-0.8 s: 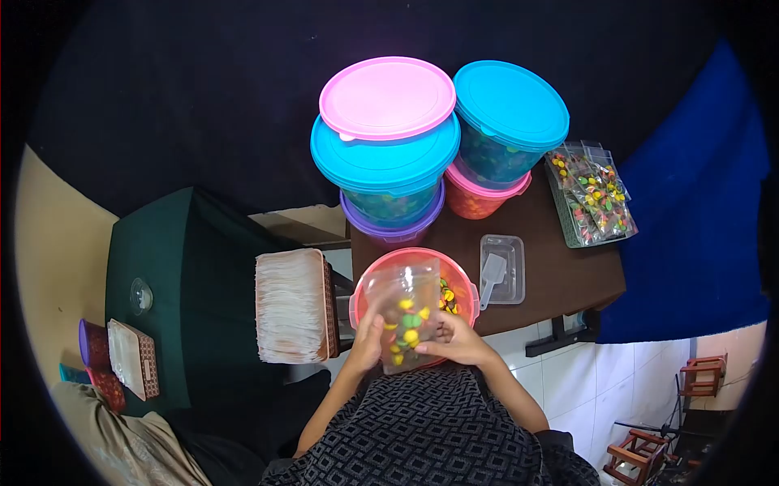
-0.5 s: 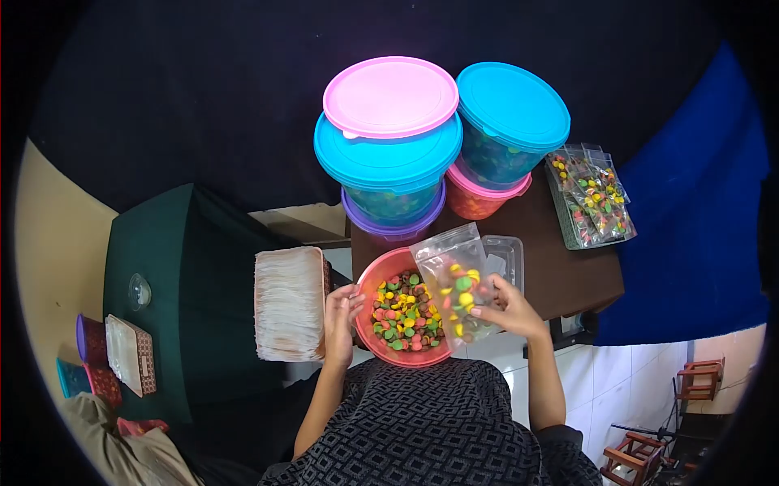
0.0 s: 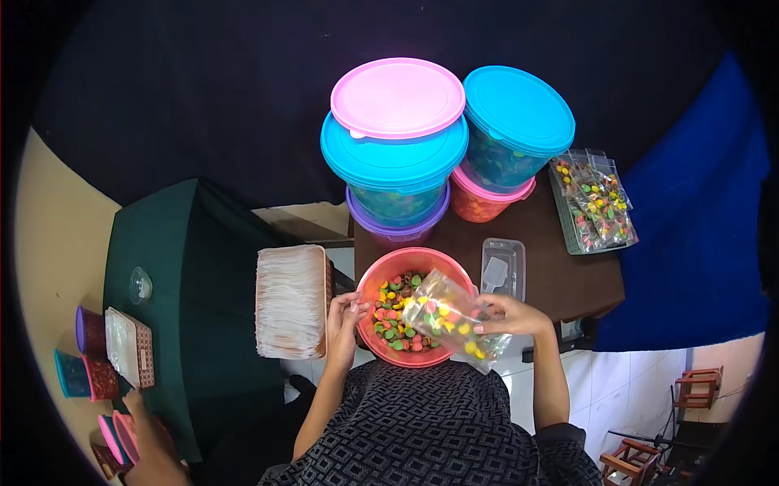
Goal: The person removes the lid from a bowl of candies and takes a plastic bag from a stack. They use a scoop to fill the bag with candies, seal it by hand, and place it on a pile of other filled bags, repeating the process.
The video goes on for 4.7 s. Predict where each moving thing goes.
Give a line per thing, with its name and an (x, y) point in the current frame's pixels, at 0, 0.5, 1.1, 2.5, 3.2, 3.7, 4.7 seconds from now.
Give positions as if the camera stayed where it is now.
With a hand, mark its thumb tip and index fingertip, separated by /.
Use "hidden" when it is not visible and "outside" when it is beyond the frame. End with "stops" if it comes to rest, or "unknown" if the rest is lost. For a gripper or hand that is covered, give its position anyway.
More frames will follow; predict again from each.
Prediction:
clear zip bag of colorful candies: (454, 321) (422, 303) (391, 323) (574, 425) (635, 371) (642, 322) (596, 191)
left hand: (352, 304)/(355, 294) (383, 312)/(383, 283) (349, 300)/(363, 294) (600, 422)/(603, 415) (657, 359)/(655, 355) (652, 303)/(641, 294) (596, 186)/(592, 191)
right hand: (476, 331)/(468, 307) (447, 335)/(448, 311) (412, 302)/(400, 292) (601, 417)/(609, 412) (657, 365)/(659, 362) (668, 307)/(668, 308) (623, 186)/(624, 190)

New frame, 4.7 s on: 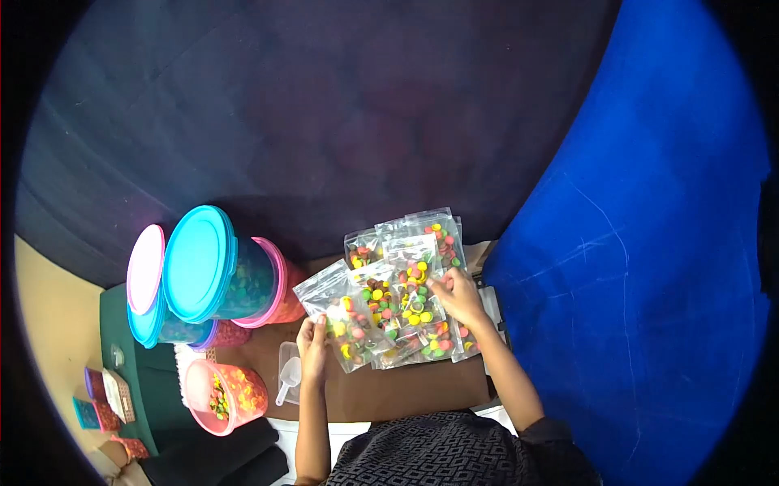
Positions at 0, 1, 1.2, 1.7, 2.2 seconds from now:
clear zip bag of colorful candies: (343, 316) (382, 306) stops
left hand: (321, 318)/(328, 320) (348, 289)/(340, 286) (335, 291)/(348, 293) (352, 299)/(369, 298) (352, 299)/(364, 295)
right hand: (431, 283)/(445, 283) (431, 283)/(440, 279) (451, 268)/(466, 252) (456, 271)/(459, 271) (464, 272)/(460, 273)

